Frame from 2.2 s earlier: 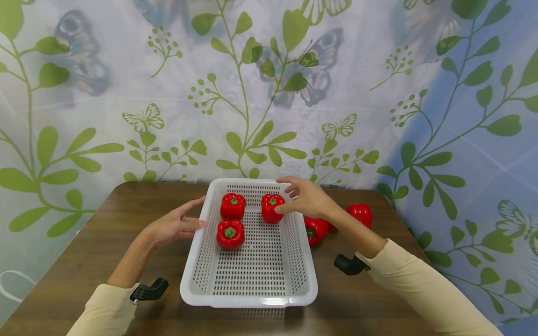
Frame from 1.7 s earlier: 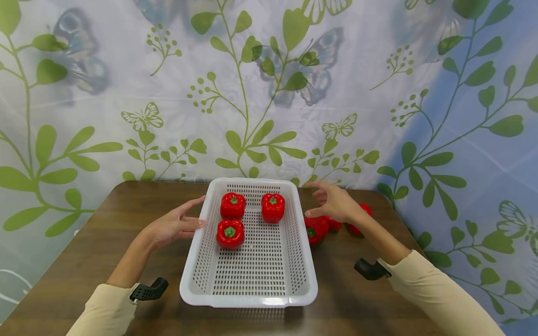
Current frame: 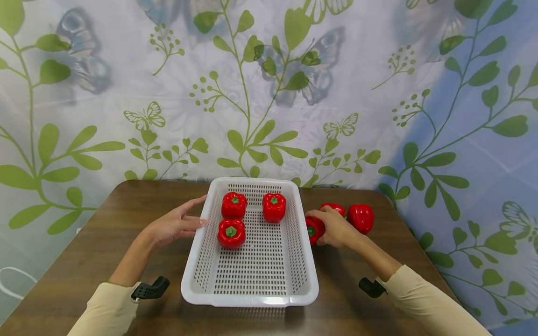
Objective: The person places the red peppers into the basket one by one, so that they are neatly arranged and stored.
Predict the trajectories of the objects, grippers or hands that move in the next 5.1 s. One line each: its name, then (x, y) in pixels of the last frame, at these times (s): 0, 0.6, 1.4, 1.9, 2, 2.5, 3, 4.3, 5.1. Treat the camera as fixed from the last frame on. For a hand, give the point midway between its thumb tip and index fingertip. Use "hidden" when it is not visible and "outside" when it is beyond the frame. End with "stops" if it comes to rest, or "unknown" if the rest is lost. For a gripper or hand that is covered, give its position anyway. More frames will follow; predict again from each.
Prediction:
red bell pepper: (315, 229) (318, 230) (325, 218) (322, 204) (320, 202) (305, 198) (291, 205) (275, 227) (272, 231)
right hand: (315, 230) (319, 231) (328, 216) (326, 202) (324, 200) (309, 194) (295, 200) (278, 224) (274, 230)

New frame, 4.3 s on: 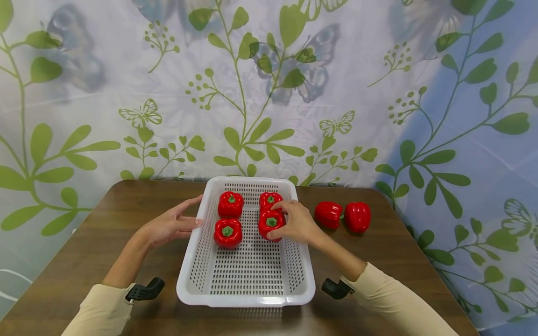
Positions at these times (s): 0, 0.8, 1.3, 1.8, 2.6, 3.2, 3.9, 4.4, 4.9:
right hand: (274, 222) (271, 227) (271, 232) (272, 232) (276, 223) (304, 194) (348, 189) (358, 194) (359, 198)

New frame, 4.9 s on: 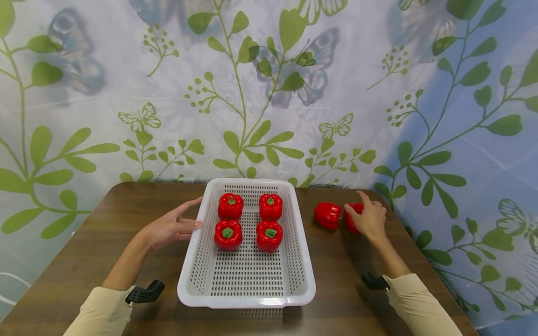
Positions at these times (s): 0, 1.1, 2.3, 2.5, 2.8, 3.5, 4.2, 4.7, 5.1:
red bell pepper: (355, 217) (353, 218) (358, 208) (358, 206) (357, 202) (351, 193) (327, 184) (306, 186) (289, 191)
right hand: (358, 199) (354, 206) (364, 200) (365, 199) (364, 198) (357, 191) (331, 183) (310, 185) (290, 191)

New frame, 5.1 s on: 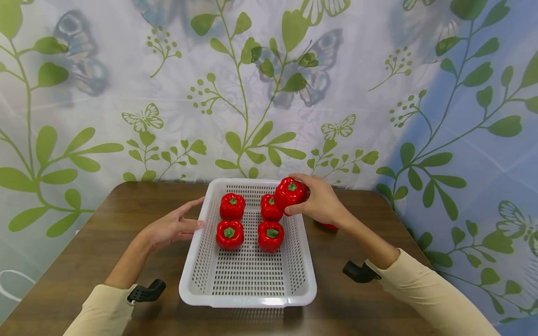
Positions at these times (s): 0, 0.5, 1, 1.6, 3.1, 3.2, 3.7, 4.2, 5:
red bell pepper: (291, 194) (264, 210) (248, 220) (235, 236) (225, 259) stops
right hand: (292, 193) (266, 208) (249, 219) (237, 235) (225, 260) (225, 262) stops

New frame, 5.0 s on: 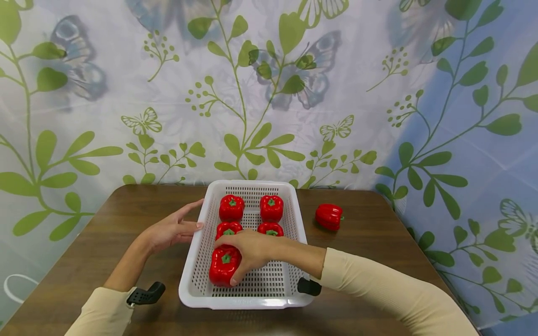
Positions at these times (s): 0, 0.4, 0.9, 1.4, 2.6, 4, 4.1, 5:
right hand: (226, 267) (228, 266) (241, 246) (270, 222) (333, 200) (340, 216) stops

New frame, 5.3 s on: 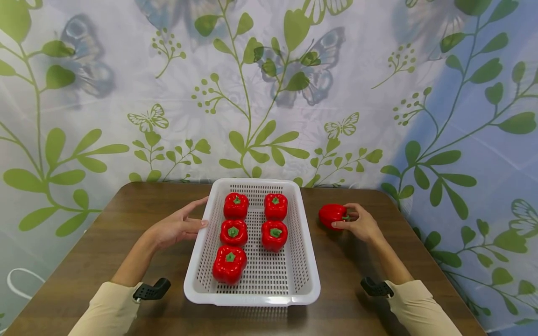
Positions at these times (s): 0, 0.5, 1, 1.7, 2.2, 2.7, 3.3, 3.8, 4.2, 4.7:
red bell pepper: (333, 216) (334, 214) (338, 212) (337, 209) (329, 203) (315, 201) (294, 214) (279, 237) (276, 249) (274, 258)
right hand: (343, 215) (344, 210) (345, 207) (340, 203) (332, 198) (317, 198) (293, 211) (278, 237) (273, 251) (270, 260)

